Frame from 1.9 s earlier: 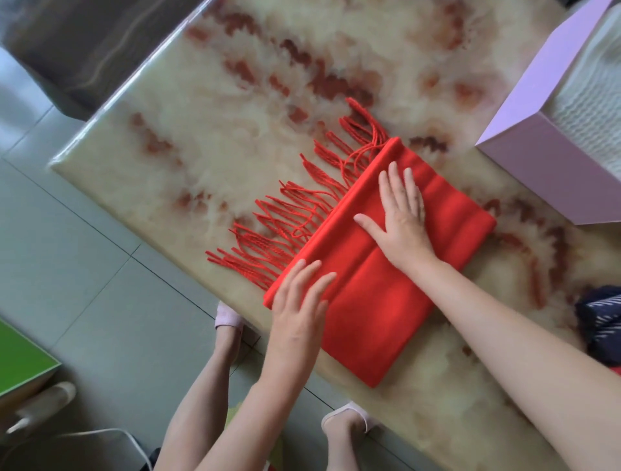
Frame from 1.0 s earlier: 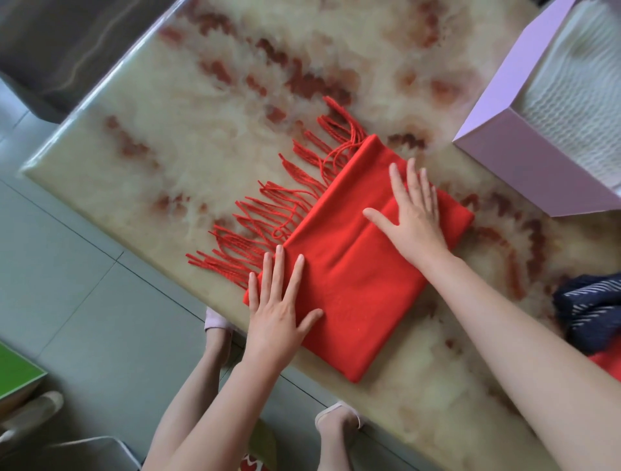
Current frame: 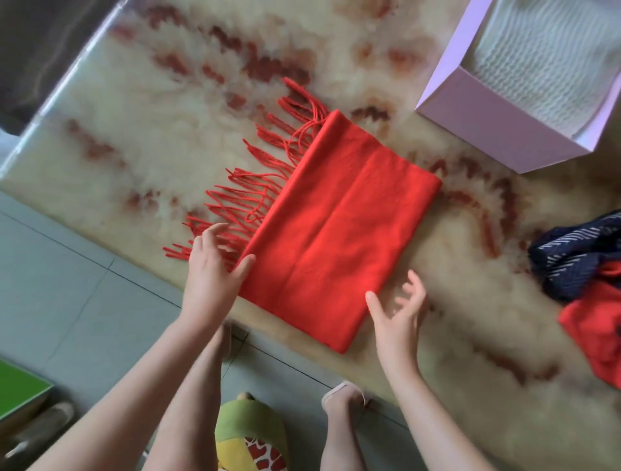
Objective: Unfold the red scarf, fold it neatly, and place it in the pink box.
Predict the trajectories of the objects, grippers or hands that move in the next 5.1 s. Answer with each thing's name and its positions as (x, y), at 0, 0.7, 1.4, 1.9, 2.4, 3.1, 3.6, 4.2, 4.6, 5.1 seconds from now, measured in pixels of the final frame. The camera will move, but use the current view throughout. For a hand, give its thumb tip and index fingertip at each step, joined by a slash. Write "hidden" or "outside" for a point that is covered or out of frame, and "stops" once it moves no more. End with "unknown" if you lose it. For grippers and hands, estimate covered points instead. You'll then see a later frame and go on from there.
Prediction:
red fringed scarf: (330, 228) (332, 230) (361, 187) (361, 181) (356, 181) (358, 180) (360, 179) (358, 215) (395, 211) (603, 12)
left hand: (252, 256)/(229, 225) (258, 262)/(247, 220) (338, 123)/(337, 113) (355, 201)/(371, 171) (296, 127)/(302, 92) (294, 174)/(285, 142) (318, 167)/(320, 112) (317, 200)/(343, 179) (367, 192)/(383, 157) outside
right hand: (367, 294)/(404, 274) (352, 336)/(369, 313) (437, 193)/(432, 198) (395, 220)/(431, 197) (377, 223)/(413, 190) (397, 237)/(421, 203) (402, 226)/(425, 197) (408, 258)/(418, 213) (449, 254)/(470, 197) outside

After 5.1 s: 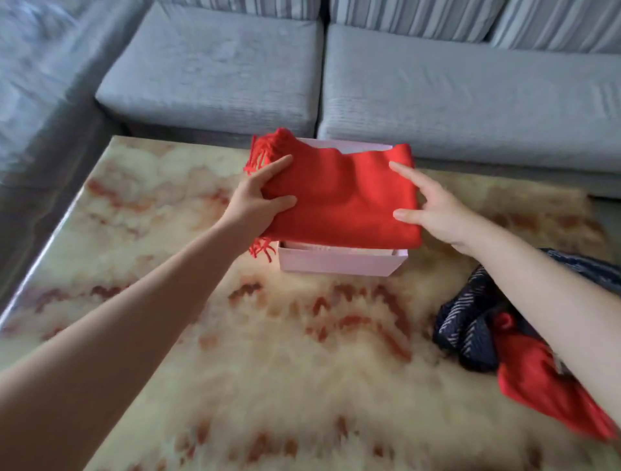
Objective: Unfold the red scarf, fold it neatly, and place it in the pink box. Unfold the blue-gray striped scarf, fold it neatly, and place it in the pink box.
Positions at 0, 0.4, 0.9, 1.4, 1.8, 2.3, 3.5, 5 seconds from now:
red fringed scarf: (335, 196) (345, 157) (343, 141) (339, 161) (337, 163) (330, 156) stops
blue-gray striped scarf: (480, 316) (480, 316) (480, 316) (480, 316) (480, 316) (480, 316) (480, 316) (388, 426)
left hand: (294, 203)/(287, 154) (313, 161)/(307, 125) (309, 146)/(303, 111) (310, 162)/(299, 137) (314, 166)/(302, 146) (318, 212)/(311, 188) (394, 377)/(396, 368) outside/(177, 416)
right hand: (394, 219)/(389, 165) (402, 171)/(394, 132) (402, 149)/(395, 113) (390, 168)/(391, 143) (364, 169)/(372, 156) (363, 228)/(377, 199) (438, 411)/(425, 377) (230, 404)/(243, 369)

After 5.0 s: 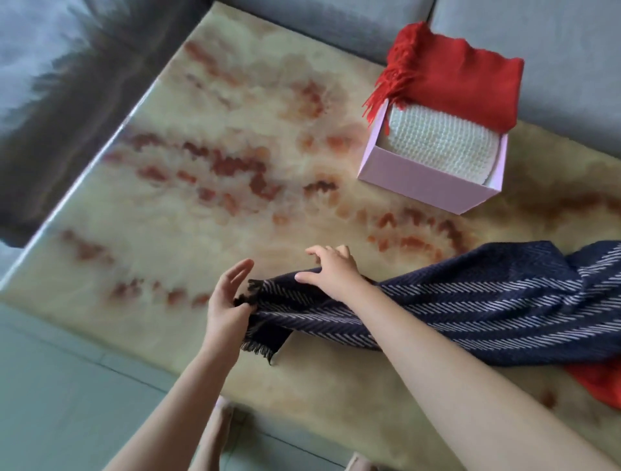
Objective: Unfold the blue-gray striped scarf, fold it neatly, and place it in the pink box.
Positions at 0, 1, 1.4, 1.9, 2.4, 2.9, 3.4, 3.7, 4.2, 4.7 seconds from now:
blue-gray striped scarf: (466, 306) (231, 263) (183, 242) (174, 231) (188, 238) (173, 232) (183, 238) (194, 246) (259, 246) (266, 259)
left hand: (248, 314)/(253, 263) (111, 283)/(116, 283) (42, 237)/(45, 243) (37, 255)/(32, 258) (37, 249)/(7, 245) (14, 244)/(4, 243) (29, 244)/(7, 246) (84, 266)/(60, 253) (169, 290)/(170, 279) (160, 311)/(156, 306)
right hand: (295, 271)/(307, 251) (186, 191)/(179, 168) (145, 163)/(131, 137) (125, 149)/(123, 132) (134, 160)/(147, 141) (86, 155)/(102, 141) (130, 149)/(124, 136) (178, 204)/(174, 192) (256, 309)/(258, 291) (245, 323)/(251, 330)

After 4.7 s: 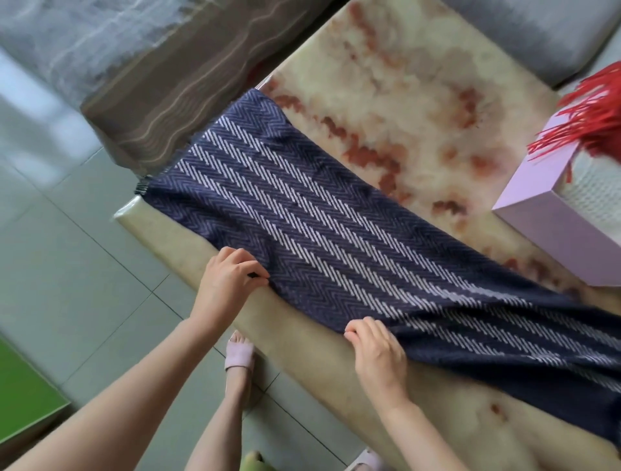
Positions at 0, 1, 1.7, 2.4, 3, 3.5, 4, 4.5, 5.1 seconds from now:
blue-gray striped scarf: (388, 272) (383, 278) (393, 283) (425, 299) (455, 328) (458, 338) (477, 354) (494, 368) (614, 414)
left hand: (264, 285)/(263, 279) (349, 221)/(345, 182) (370, 254)/(376, 213) (418, 403)/(438, 379) (422, 400)/(433, 389) (411, 400)/(423, 391) (461, 407)/(478, 399) (571, 431)/(603, 409) outside
right hand: (350, 329)/(350, 337) (413, 220)/(421, 221) (424, 273)/(440, 256) (500, 412)/(516, 396) (532, 464)/(522, 467) outside/(536, 461) (609, 463)/outside outside outside

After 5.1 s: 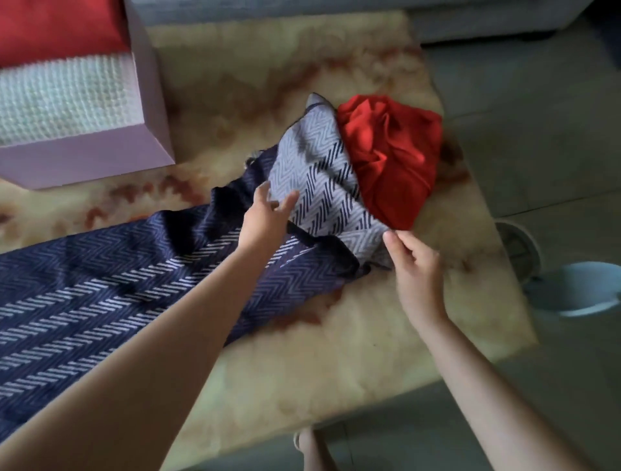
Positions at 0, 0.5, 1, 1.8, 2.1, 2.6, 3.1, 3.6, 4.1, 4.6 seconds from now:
blue-gray striped scarf: (209, 257) (336, 244) (506, 266) (389, 286) (396, 287) (379, 299) (379, 295) (376, 280) (418, 291) (367, 283)
left hand: (297, 191)/(272, 183) (408, 208)/(380, 197) (533, 193)/(543, 173) (413, 260)/(404, 254) (428, 253)/(407, 237) (403, 239)/(395, 210) (419, 198)/(412, 188) (412, 175)/(421, 162) (495, 212)/(477, 221) (418, 238)/(412, 236)
right hand: (387, 232)/(386, 254) (574, 268)/(552, 296) outside (458, 298)/(453, 316) (461, 297)/(470, 320) (479, 346)/(493, 338) (469, 340)/(495, 328) (473, 327)/(484, 326) (534, 259)/(525, 273) (418, 306)/(405, 312)

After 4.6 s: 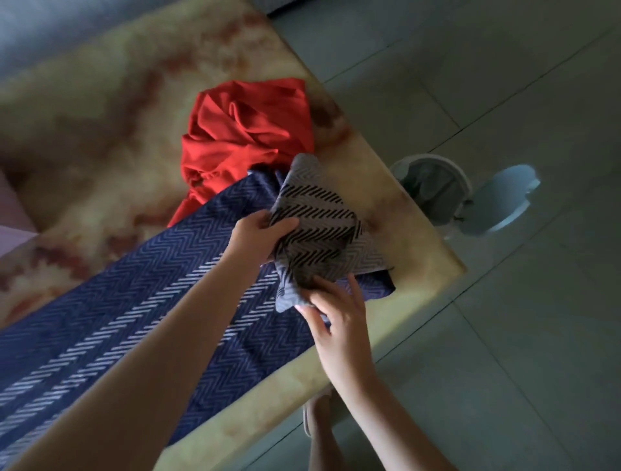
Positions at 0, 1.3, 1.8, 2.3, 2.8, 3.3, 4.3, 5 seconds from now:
blue-gray striped scarf: (262, 286) (86, 385) (62, 416) outside outside outside outside outside
left hand: (296, 223)/(293, 222) (99, 366)/(128, 382) (110, 413)/(135, 429) outside outside outside outside outside
right hand: (302, 296)/(296, 305) (106, 299)/(123, 266) (118, 321)/(96, 324) outside outside outside outside outside

